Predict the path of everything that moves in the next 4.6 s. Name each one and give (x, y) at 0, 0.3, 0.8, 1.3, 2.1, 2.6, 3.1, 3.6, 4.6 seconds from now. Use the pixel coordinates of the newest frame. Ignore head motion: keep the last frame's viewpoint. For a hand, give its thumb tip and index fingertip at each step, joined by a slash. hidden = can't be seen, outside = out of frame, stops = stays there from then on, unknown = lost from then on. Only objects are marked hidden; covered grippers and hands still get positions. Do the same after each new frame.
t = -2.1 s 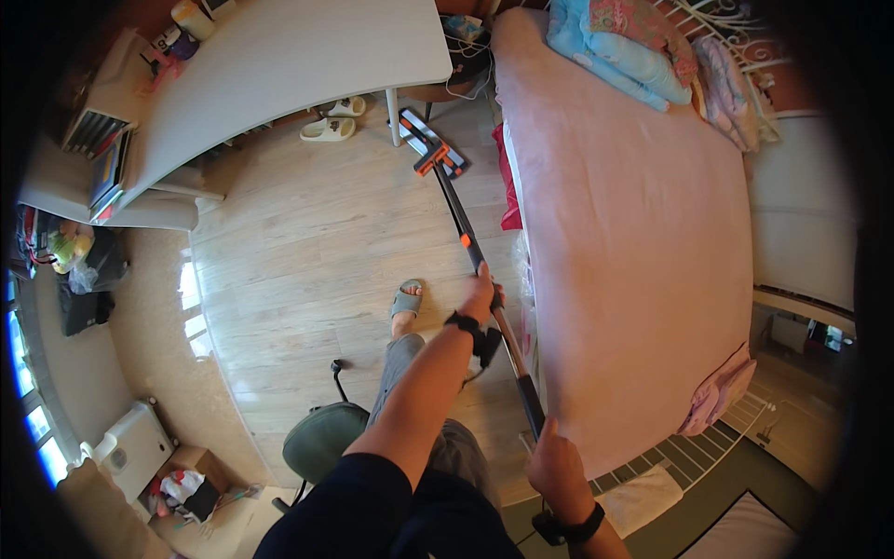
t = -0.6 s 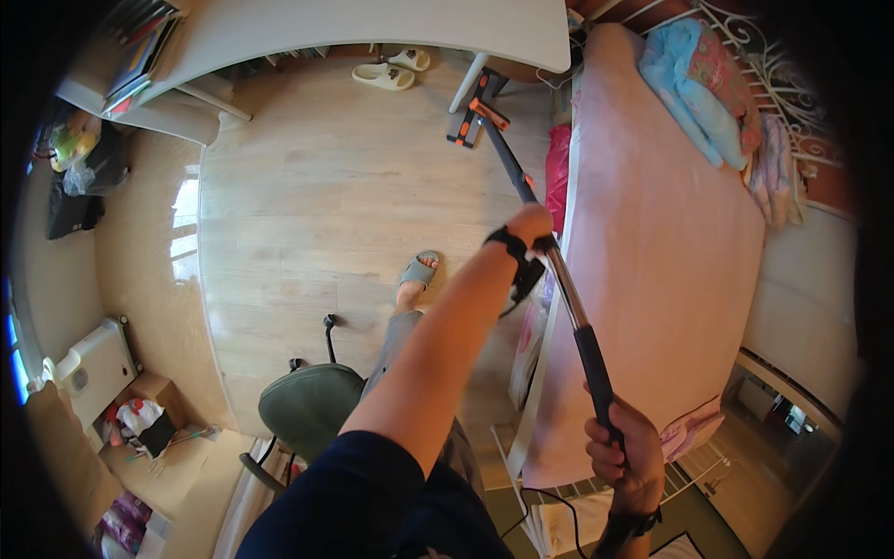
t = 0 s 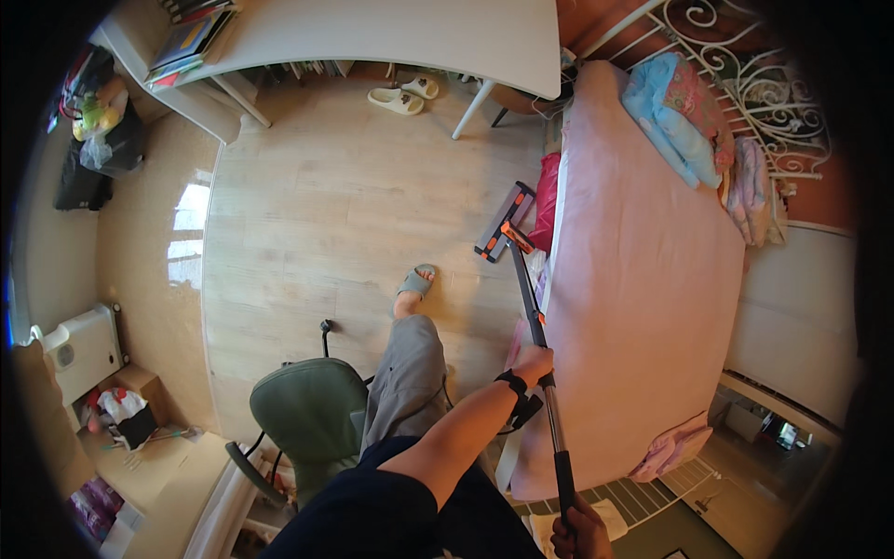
flat mop with gray and orange handle: (538, 330) (470, 288) (343, 210) (537, 326) (559, 388) (568, 369) (509, 318) (240, 238) (495, 387)
left hand: (551, 351)/(551, 358) (496, 312)/(498, 324) (350, 226)/(350, 236) (521, 368)/(521, 364) (560, 420)/(555, 425) (586, 394)/(583, 399) (550, 335)/(546, 342) (271, 242)/(281, 255) (480, 399)/(486, 380)
right hand: (567, 514)/(561, 501) (576, 488)/(563, 461) (455, 332)/(443, 333) (600, 495)/(588, 480) (609, 550)/(609, 529) (603, 532)/(621, 509) (643, 495)/(642, 464) (330, 342)/(322, 298) (566, 495)/(560, 479)

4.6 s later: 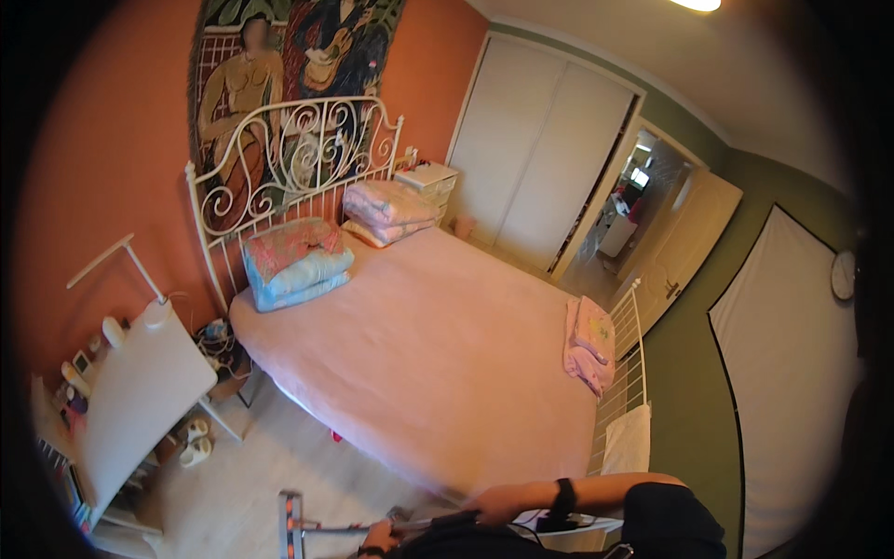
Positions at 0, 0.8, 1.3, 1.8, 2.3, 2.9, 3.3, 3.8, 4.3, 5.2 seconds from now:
flat mop with gray and orange handle: (372, 530) (300, 540) outside outside outside outside outside outside hidden outside
left hand: (404, 539)/(393, 528) (335, 512)/(341, 514) outside outside outside outside outside outside outside outside
right hand: (479, 522)/(466, 520) (410, 518)/(384, 503) outside outside outside outside outside outside outside outside

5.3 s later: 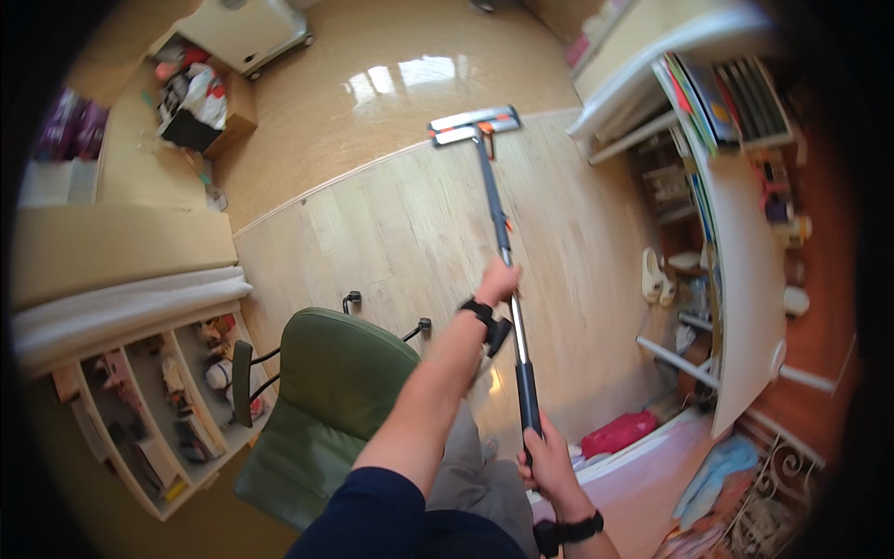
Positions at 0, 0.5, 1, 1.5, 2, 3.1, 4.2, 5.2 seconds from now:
flat mop with gray and orange handle: (501, 235) (510, 386) (522, 541) (523, 452) (501, 373) (550, 511) outside outside
left hand: (514, 269)/(510, 276) (508, 407)/(501, 410) outside (516, 460)/(510, 465) (480, 356)/(473, 359) (523, 512)/(514, 509) (247, 507)/(237, 500) (279, 447)/(266, 434)
right hand: (525, 436)/(529, 408) (521, 547)/(527, 530) outside outside (495, 515)/(509, 500) outside outside outside

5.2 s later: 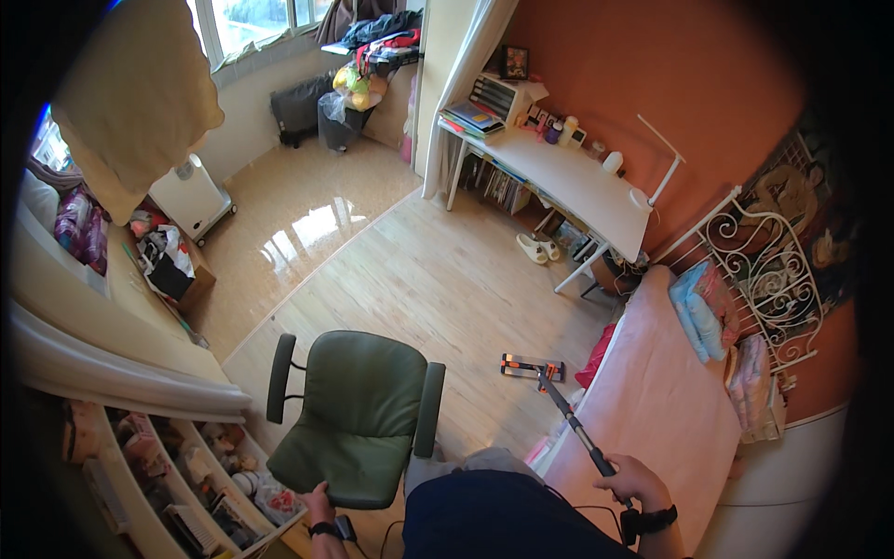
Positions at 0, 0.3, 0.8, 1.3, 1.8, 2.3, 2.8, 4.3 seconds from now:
flat mop with gray and orange handle: (564, 408) (558, 402) (572, 388) (582, 365) (549, 376) (522, 412) (482, 444) (461, 450)
green office chair: (353, 416) (373, 380) (417, 298) (458, 249) (481, 237) (495, 231) stops
left hand: (322, 482)/(305, 482) (340, 435)/(320, 436) (381, 315)/(360, 328) (424, 240)/(402, 253) (455, 218)/(439, 232) (458, 227)/(450, 238) (474, 472)/(467, 483) (467, 474)/(463, 484)
right hand: (597, 486)/(604, 463) (589, 477)/(598, 454) (602, 484)/(618, 461) (613, 462)/(618, 444) (540, 476)/(557, 461) (465, 516)/(466, 524) outside/(435, 557) outside

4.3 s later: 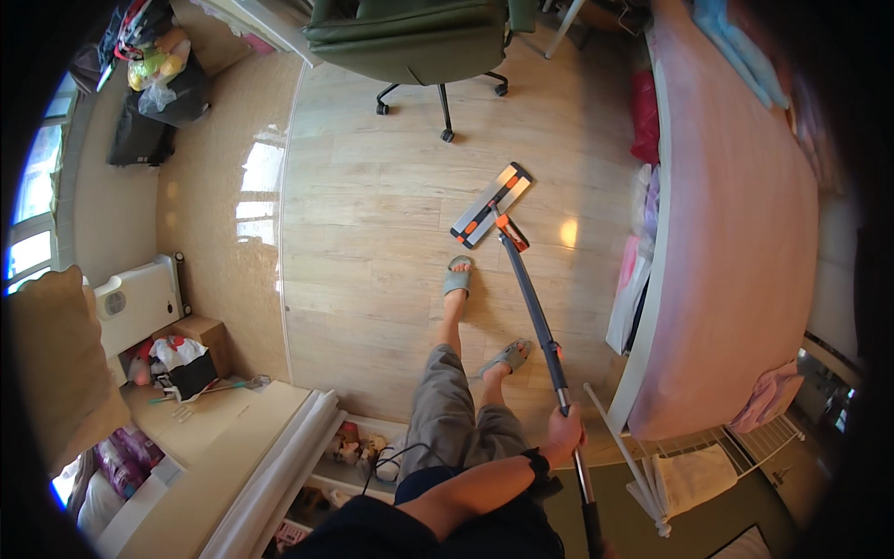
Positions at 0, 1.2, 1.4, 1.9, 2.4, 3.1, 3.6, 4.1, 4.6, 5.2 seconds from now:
flat mop with gray and orange handle: (555, 366) (374, 261) (405, 285) (549, 401) (605, 320) (546, 471) (596, 421) (619, 350) (632, 461) (467, 345)
left hand: (574, 399)/(574, 411) (399, 282)/(403, 295) (431, 310)/(435, 323) (547, 437)/(542, 440) (578, 339)/(569, 334) (515, 508)/(514, 509) (582, 447)/(570, 451) (591, 372)/(587, 366) (637, 482)/(631, 488) (509, 347)/(513, 354)
right hand: (585, 555)/(596, 535) (490, 411)/(495, 400) (530, 445)/(534, 433) outside (569, 476)/(578, 460) outside outside/(568, 555) (595, 510)/(609, 489) outside (587, 483)/(590, 458)

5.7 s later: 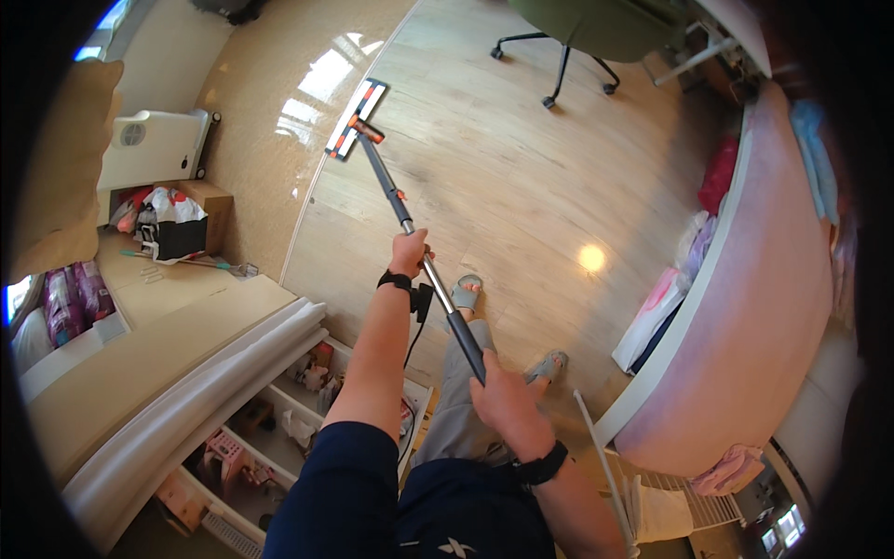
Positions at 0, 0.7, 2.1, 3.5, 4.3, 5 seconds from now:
flat mop with gray and orange handle: (398, 207) (623, 433) (503, 381) (323, 331) (428, 393) (440, 404)
left hand: (424, 230)/(423, 238) (645, 459)/(640, 462) (556, 398)/(553, 400) (368, 332)/(370, 337) (477, 390)/(479, 396) (493, 393)/(490, 395)
right hand: (477, 381)/(489, 355) outside/(661, 549) (614, 521)/(621, 506) (422, 440)/(434, 422) (550, 507)/(560, 497) (569, 501)/(586, 486)

